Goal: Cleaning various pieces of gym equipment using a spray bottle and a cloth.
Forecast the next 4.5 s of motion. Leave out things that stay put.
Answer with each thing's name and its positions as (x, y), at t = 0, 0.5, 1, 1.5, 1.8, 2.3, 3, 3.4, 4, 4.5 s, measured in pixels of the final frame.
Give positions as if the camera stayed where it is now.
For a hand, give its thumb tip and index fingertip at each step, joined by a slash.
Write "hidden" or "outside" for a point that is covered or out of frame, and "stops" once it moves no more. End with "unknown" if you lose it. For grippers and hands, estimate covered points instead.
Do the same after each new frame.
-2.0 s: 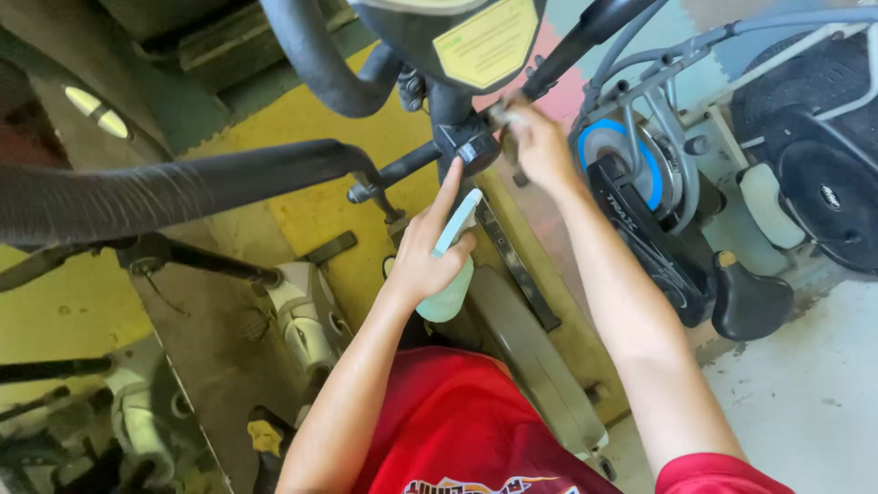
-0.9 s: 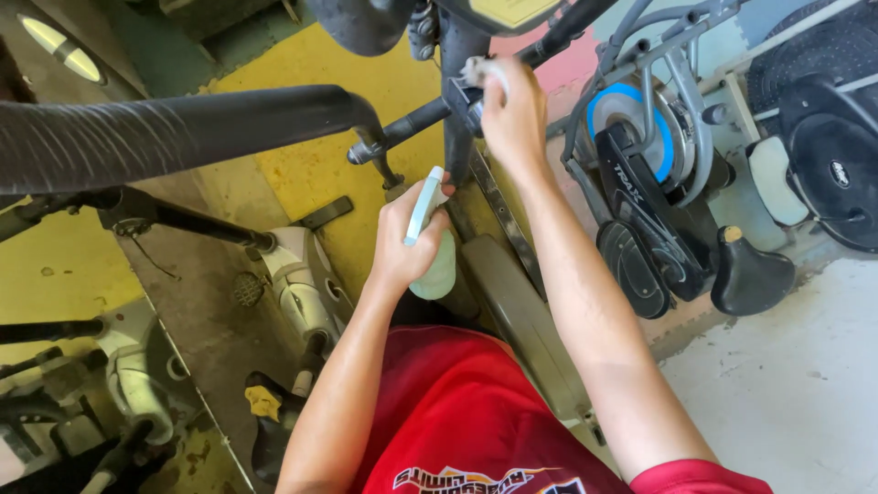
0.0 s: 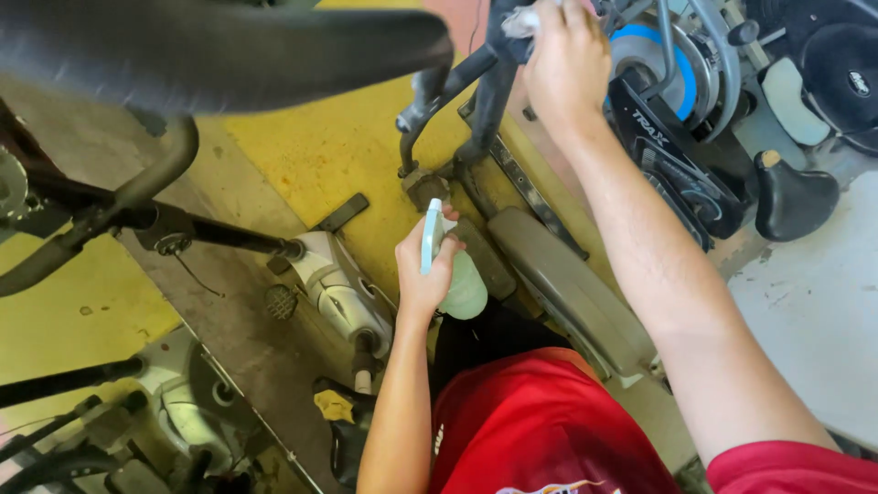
pale green spray bottle: (453, 272) (419, 265) (407, 251) (383, 229) (380, 218) (379, 222) (379, 219) (381, 231) (370, 240) (365, 232)
grey-white cloth: (523, 22) (531, 14) (521, 2) (414, 69) (368, 97) (387, 131) (381, 116) (375, 154) (379, 131) (383, 182)
left hand: (449, 238)/(449, 211) (417, 231)/(419, 217) (405, 227)/(400, 207) (384, 217)/(374, 192) (382, 212)/(375, 188) (380, 216)/(372, 196) (380, 213)/(372, 196) (383, 226)/(375, 212) (371, 235)/(365, 221) (367, 226)/(359, 214)
right hand: (539, 30)/(537, 11) (548, 25)/(542, 3) (543, 19)/outside (449, 86)/(438, 70) (381, 117)/(359, 103) (380, 153)/(373, 136) (394, 137)/(370, 124) (386, 175)/(369, 164) (410, 145)/(375, 124) (397, 200)/(378, 191)

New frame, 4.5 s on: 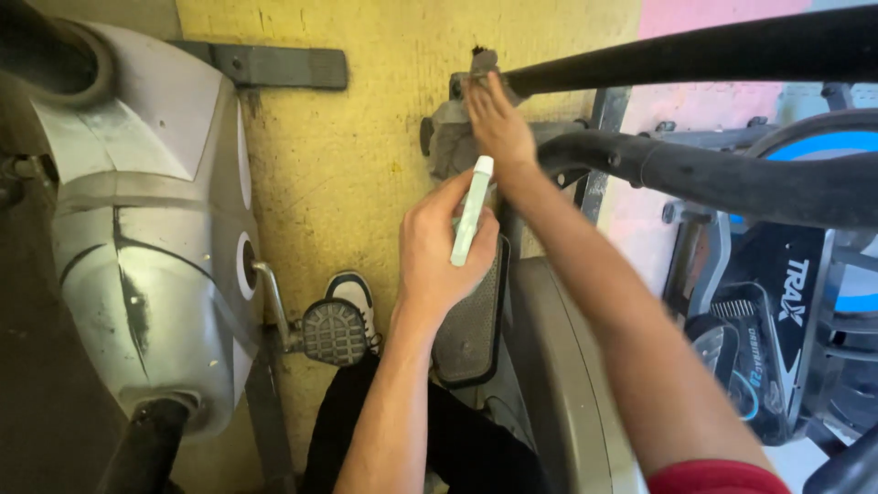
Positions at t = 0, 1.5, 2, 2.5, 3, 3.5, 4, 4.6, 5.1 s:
pale green spray bottle: (469, 220) (455, 217) (449, 223) (481, 278) (736, 418) outside outside outside outside
grey-white cloth: (486, 71) (615, 86) (493, 81) (626, 80) (720, 211) outside outside outside outside
left hand: (483, 212)/(480, 168) (464, 219)/(462, 178) (460, 222)/(456, 183) (493, 269)/(492, 231) (772, 404)/(789, 347) outside outside outside outside
right hand: (484, 122)/(465, 82) (589, 124)/(568, 71) (487, 122)/(479, 85) (600, 130)/(582, 80) (727, 233)/(755, 176) outside unknown

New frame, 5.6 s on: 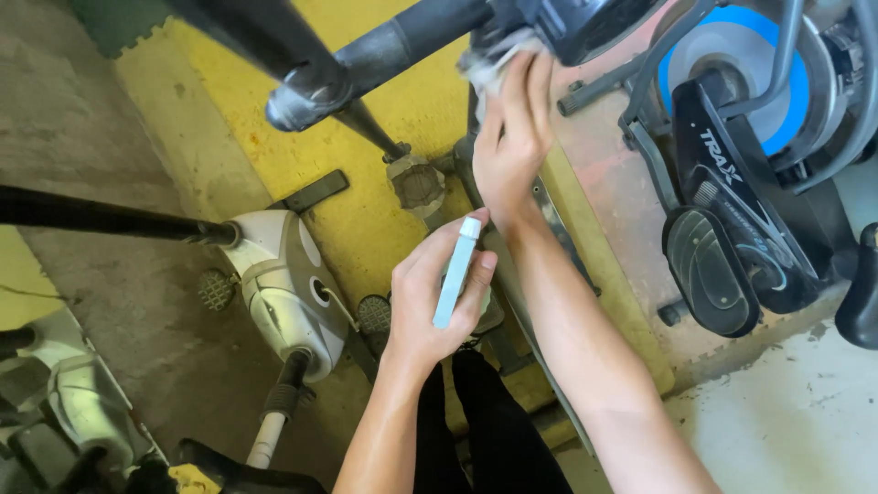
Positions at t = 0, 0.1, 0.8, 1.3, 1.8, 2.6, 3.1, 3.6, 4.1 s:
pale green spray bottle: (457, 280) (456, 279) (449, 281) (455, 280) (472, 274) (458, 279) (442, 283) (441, 276) (436, 274)
grey-white cloth: (497, 58) (495, 70) (518, 81) (471, 129) (502, 95) (512, 117) (509, 106) (488, 133) (474, 150)
left hand: (491, 255)/(481, 214) (489, 256)/(479, 216) (481, 256)/(470, 217) (488, 258)/(477, 219) (498, 255)/(488, 222) (485, 260)/(475, 236) (460, 254)/(454, 237) (459, 248)/(453, 233) (451, 254)/(443, 235)
right hand: (504, 87)/(515, 61) (501, 101)/(512, 63) (516, 110)/(503, 88) (480, 162)/(467, 142) (508, 113)/(512, 89) (497, 134)/(514, 111) (516, 120)/(526, 87) (510, 120)/(492, 110) (483, 184)/(472, 165)

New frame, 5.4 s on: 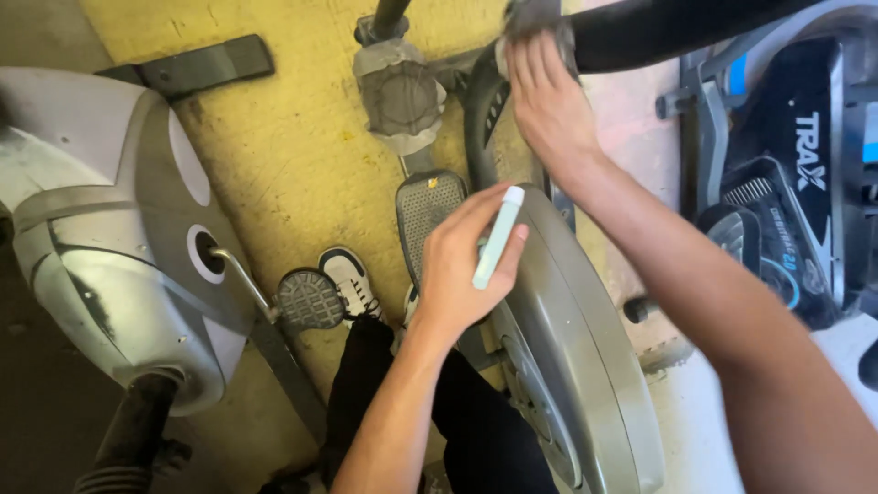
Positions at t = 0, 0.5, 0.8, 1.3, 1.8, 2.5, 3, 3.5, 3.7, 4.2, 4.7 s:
pale green spray bottle: (495, 247) (508, 253) (518, 288) (529, 297) (551, 284) (525, 279) (492, 281) (447, 269) (439, 264) (471, 272) (477, 269)
grey-white cloth: (535, 30) (697, 46) (627, 74) (639, 74) (627, 90) (692, 94) (667, 101) (472, 98) (484, 133) (514, 204) (509, 96)
left hand: (520, 228)/(513, 192) (539, 231)/(529, 196) (545, 266)/(539, 230) (555, 271)/(551, 230) (579, 261)/(578, 222) (548, 255)/(542, 223) (512, 257)/(503, 235) (453, 256)/(449, 225) (446, 254)/(438, 221) (479, 255)/(480, 234) (487, 262)/(481, 222)
right hand: (525, 94)/(518, 39) (728, 65)/(739, 48) (590, 84)/(585, 81) (648, 82)/(675, 59) (602, 103)/(680, 85) (713, 113)/(748, 103) (649, 158)/(643, 153) (468, 137)/(462, 120) (476, 168)/(472, 159) (537, 217)/(526, 201) (513, 143)/(493, 106)

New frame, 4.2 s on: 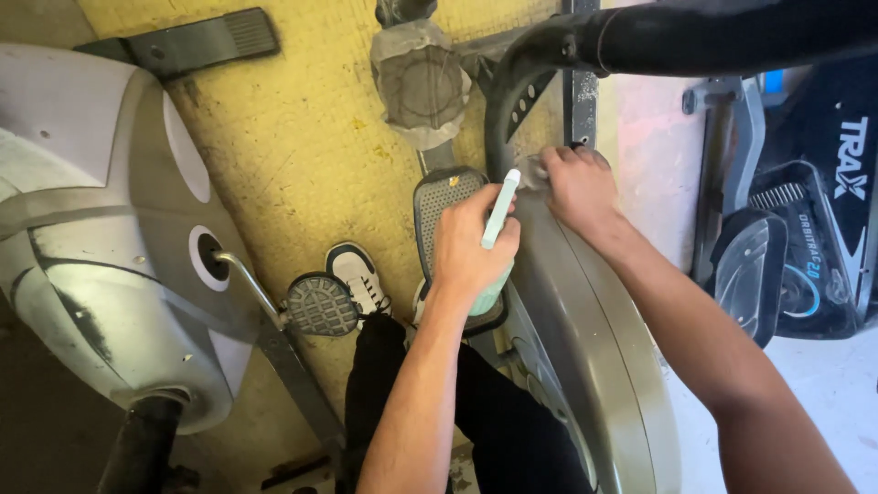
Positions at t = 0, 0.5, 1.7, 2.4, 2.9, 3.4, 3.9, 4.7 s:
pale green spray bottle: (495, 240) (505, 238) (479, 217) (473, 213) (475, 218) (476, 219) (481, 220) (484, 225)
grey-white cloth: (536, 169) (557, 37) (516, 16) (503, 58) (514, 81) (528, 75) (544, 68) (513, 97)
left hand: (508, 221)/(511, 197) (518, 230)/(516, 184) (483, 220)/(483, 172) (482, 217)/(476, 165) (481, 221)/(480, 171) (483, 221)/(480, 171) (490, 223)/(487, 175) (490, 228)/(492, 178)
right hand: (559, 186)/(550, 166) (550, 96)/(536, 47) (494, 69)/(499, 37) (514, 103)/(507, 85) (502, 119)/(499, 93) (497, 139)/(499, 135) (527, 103)/(530, 90) (508, 133)/(509, 120)

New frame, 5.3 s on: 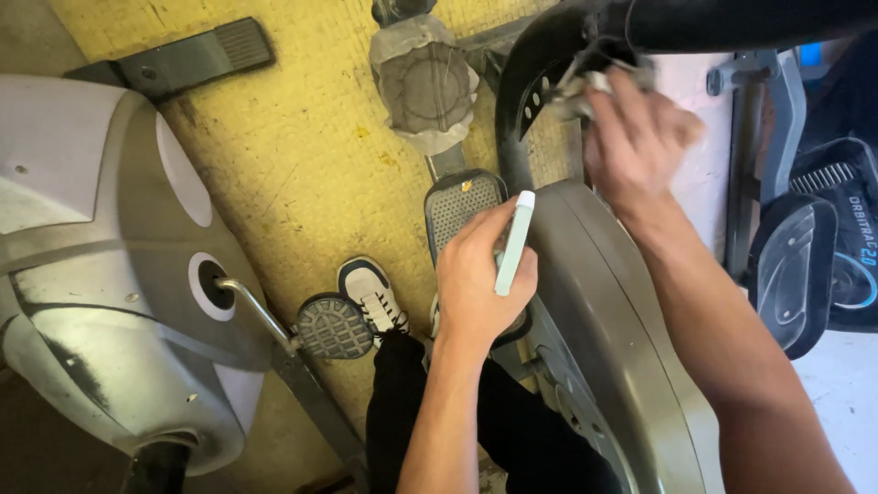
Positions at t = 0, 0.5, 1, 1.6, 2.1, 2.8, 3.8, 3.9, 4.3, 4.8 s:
pale green spray bottle: (512, 251) (521, 257) (529, 260) (531, 259) (532, 255) (511, 252) (465, 268) (459, 271) (458, 269) (436, 277)
grey-white cloth: (597, 82) (594, 23) (603, 39) (593, 91) (583, 100) (502, 128) (488, 116) (488, 111) (447, 148) (476, 147)
left hand: (520, 250)/(519, 196) (527, 258)/(530, 203) (533, 258)/(539, 205) (537, 256)/(539, 206) (539, 254)/(540, 204) (517, 254)/(507, 214) (471, 262)/(460, 243) (465, 265)/(455, 248) (462, 268)/(453, 247) (439, 277)/(428, 246)
right hand: (609, 113)/(595, 83) (534, 45)/outside (594, 90)/(588, 58) (607, 96)/(628, 84) (594, 86)/(588, 58) (518, 151)/(511, 137) (499, 130)/(495, 113) (503, 125)/(498, 112) (459, 155)/(443, 143) (469, 157)/(490, 145)

